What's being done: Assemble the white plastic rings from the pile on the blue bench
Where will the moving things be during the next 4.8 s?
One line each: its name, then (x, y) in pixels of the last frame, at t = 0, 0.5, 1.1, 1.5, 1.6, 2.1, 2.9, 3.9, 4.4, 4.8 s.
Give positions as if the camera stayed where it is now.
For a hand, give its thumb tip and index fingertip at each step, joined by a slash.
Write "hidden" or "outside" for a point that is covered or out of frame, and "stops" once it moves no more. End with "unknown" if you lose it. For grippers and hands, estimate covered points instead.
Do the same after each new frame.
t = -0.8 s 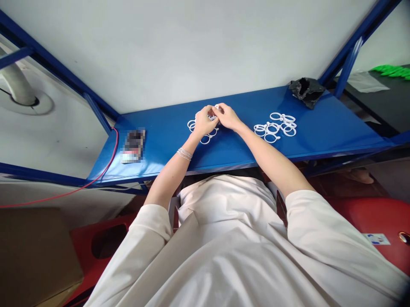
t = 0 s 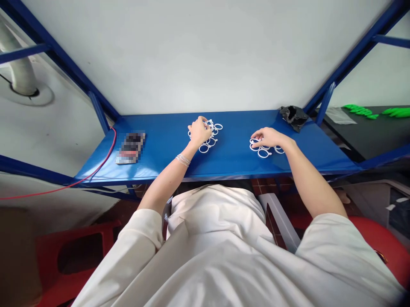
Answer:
white plastic ring: (256, 141) (218, 118) (220, 122) (217, 124) (217, 125) (213, 123) (213, 123) (216, 122) (218, 125) (221, 124)
left hand: (206, 128)/(208, 122) (216, 114)/(214, 122) (220, 118)/(217, 124) (220, 114)/(213, 125) (219, 113)/(212, 124) (213, 112)/(209, 124) (213, 113)/(209, 124) (217, 111)/(213, 122) (222, 115)/(217, 126) (225, 119)/(219, 128)
right hand: (251, 146)/(251, 139) (211, 123)/(216, 115) (214, 105)/(223, 119) (213, 108)/(221, 120) (212, 110)/(219, 121) (209, 118)/(216, 126) (211, 122)/(217, 126) (214, 107)/(218, 119) (214, 108)/(221, 121) (219, 110)/(227, 120)

